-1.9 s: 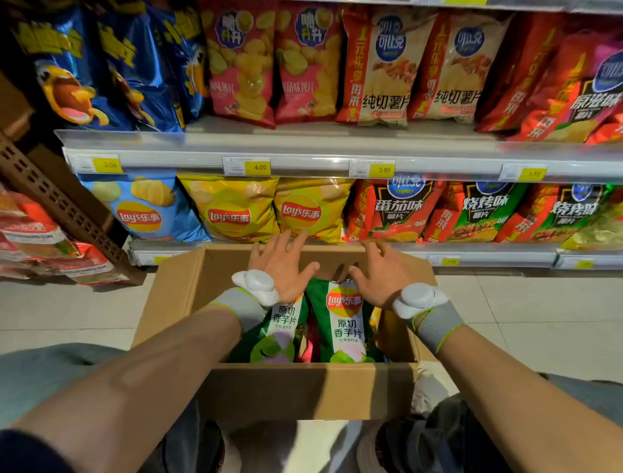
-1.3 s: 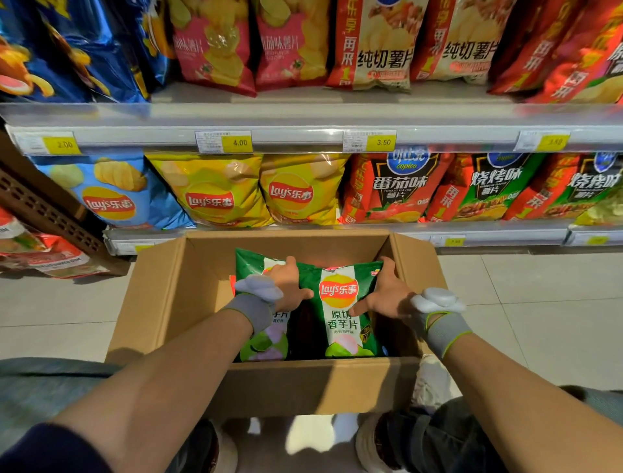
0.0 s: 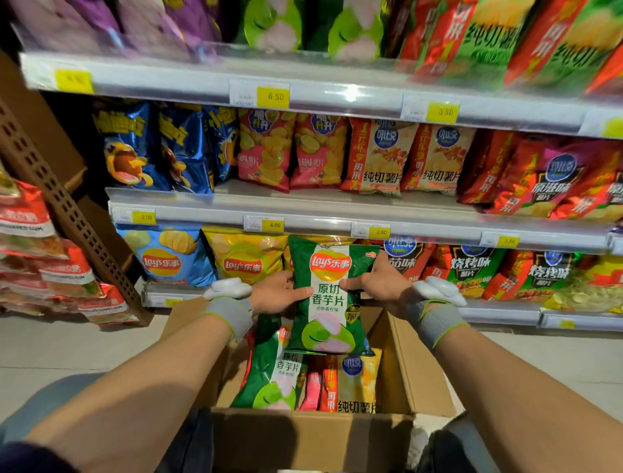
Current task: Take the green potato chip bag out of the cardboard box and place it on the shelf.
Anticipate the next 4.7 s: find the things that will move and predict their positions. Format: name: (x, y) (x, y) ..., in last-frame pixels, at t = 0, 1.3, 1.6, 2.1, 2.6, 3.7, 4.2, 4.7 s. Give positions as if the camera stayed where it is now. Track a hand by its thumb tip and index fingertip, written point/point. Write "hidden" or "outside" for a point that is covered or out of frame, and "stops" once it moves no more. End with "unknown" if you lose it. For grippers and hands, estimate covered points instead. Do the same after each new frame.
green Lay's chip bag: (328, 296) (305, 103) (303, 56) outside outside (271, 4) outside outside
left hand: (314, 288)/(310, 280) (288, 63)/(274, 75) (278, 1)/(259, 20) outside outside outside/(216, 3) outside outside
right hand: (333, 283)/(358, 258) (315, 102)/(316, 103) (316, 53)/(326, 49) outside outside outside/(300, 5) outside outside

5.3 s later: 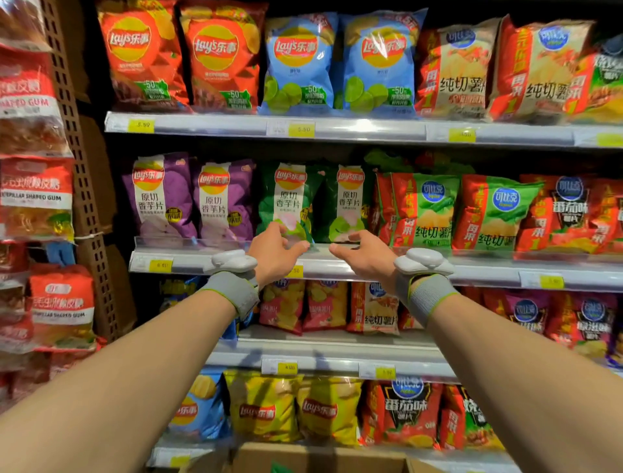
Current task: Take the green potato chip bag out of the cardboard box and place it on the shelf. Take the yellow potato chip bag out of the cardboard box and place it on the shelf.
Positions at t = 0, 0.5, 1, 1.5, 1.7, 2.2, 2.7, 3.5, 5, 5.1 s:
green Lay's chip bag: outside outside outside outside outside outside outside outside (338, 296) (340, 285)
left hand: (310, 239)/(285, 228) (324, 315)/(303, 305) (315, 382)/(298, 375) (306, 430)/(289, 422) (297, 446)/(280, 441) outside/(264, 458) outside (310, 464)/(284, 453) (339, 291)/(323, 287) (336, 286)/(325, 282)
right hand: (328, 242)/(350, 235) (341, 318)/(358, 315) (340, 381)/(353, 381) (327, 430)/(338, 437) (324, 446)/(333, 460) outside outside (317, 459)/(319, 468) (346, 300)/(347, 290) (346, 287)/(348, 278)

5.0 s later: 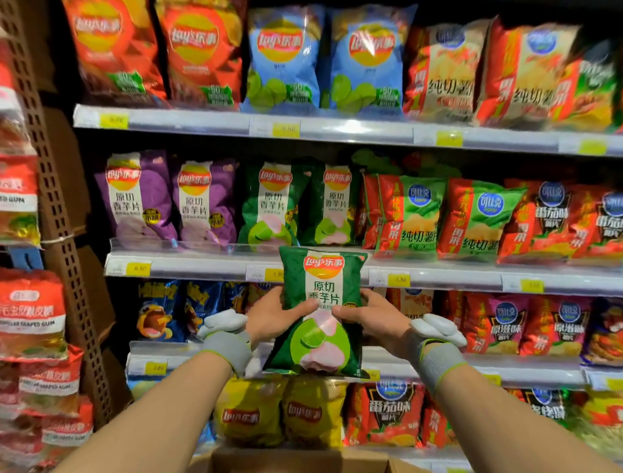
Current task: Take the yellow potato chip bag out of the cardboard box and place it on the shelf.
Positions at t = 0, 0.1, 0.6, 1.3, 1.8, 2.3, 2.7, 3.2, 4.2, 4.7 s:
green Lay's chip bag: (320, 311) (323, 300) (331, 243) (344, 209) (337, 205) (339, 215) stops
left hand: (322, 301)/(308, 295) (320, 296)/(310, 291) (334, 240)/(309, 230) (339, 213)/(312, 204) (328, 210)/(310, 190) (329, 220)/(308, 199) (333, 217)/(308, 206) (321, 208)/(308, 204) (328, 227)/(304, 215) (319, 312)/(302, 305)
right hand: (330, 310)/(332, 300) (330, 297)/(332, 287) (341, 242)/(343, 235) (350, 230)/(356, 222) (348, 225)/(359, 203) (345, 234)/(364, 212) (343, 232)/(361, 216) (343, 234)/(362, 216) (342, 251)/(362, 233) (335, 331)/(351, 311)

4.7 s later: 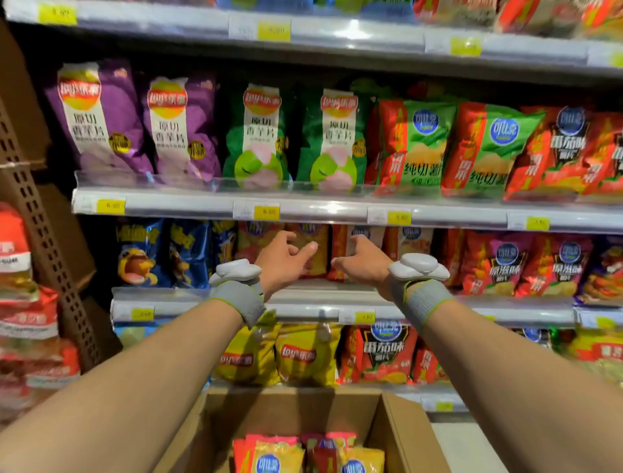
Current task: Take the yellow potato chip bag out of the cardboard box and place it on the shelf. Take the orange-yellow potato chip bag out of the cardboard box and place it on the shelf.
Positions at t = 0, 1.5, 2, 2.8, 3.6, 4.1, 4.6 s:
yellow Copico chip bag with red stripe: (352, 462) (352, 462) (341, 464) (332, 449) (327, 386) (354, 335) (398, 277)
left hand: (315, 241)/(296, 237) (330, 439)/(314, 436) outside (321, 440)/(304, 442) (306, 360)/(306, 362) (333, 299)/(320, 311) (386, 275)/(364, 271)
right hand: (332, 261)/(349, 244) (345, 440)/(361, 438) (355, 452)/(371, 429) (347, 434)/(372, 412) (331, 372)/(346, 370) (359, 324)/(370, 324) (401, 271)/(404, 269)

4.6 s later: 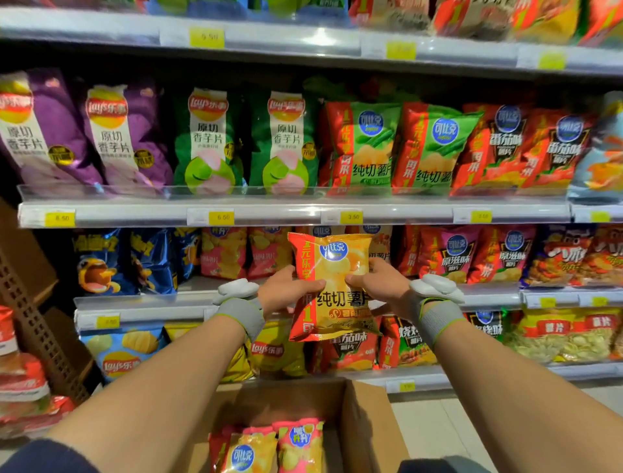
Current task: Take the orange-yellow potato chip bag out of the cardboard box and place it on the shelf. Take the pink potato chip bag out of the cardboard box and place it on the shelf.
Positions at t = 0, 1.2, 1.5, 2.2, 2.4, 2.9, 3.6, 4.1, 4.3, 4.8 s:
yellow Copico chip bag with red stripe: (332, 286) (372, 267) (377, 263) (379, 255) (383, 256) stops
left hand: (330, 281)/(313, 276) (370, 268)/(358, 263) (368, 270)/(356, 262) (373, 263)/(362, 253) (377, 266)/(362, 255) (379, 266)/(353, 253) (343, 296)/(320, 282) (283, 347)/(266, 339) (267, 366)/(252, 360) (242, 405)/(227, 405)
right hand: (345, 275)/(351, 271) (393, 275)/(393, 259) (395, 268)/(400, 253) (397, 266)/(397, 254) (398, 270)/(399, 258) (398, 274)/(414, 263) (355, 304)/(371, 291) (295, 354)/(309, 345) (273, 376)/(281, 366) (257, 424)/(271, 415)

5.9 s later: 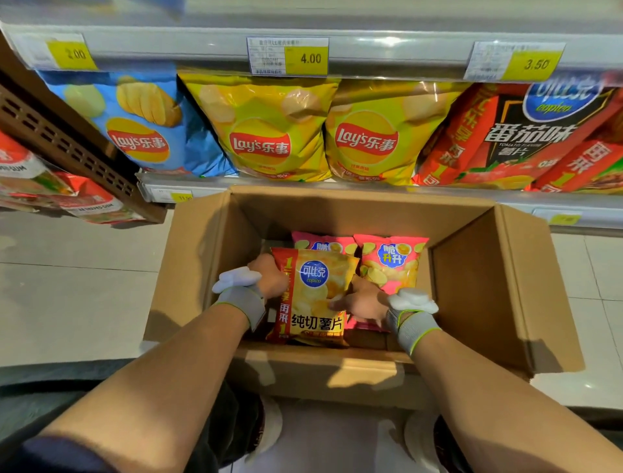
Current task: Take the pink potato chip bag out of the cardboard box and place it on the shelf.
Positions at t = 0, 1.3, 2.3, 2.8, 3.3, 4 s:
yellow Copico chip bag with red stripe: (311, 295) (371, 260) (596, 81) outside outside outside
left hand: (290, 277)/(282, 270) (342, 218)/(325, 217) (557, 74)/(556, 55) outside outside outside
right hand: (329, 305)/(335, 294) (405, 256)/(397, 243) outside/(614, 66) outside outside outside

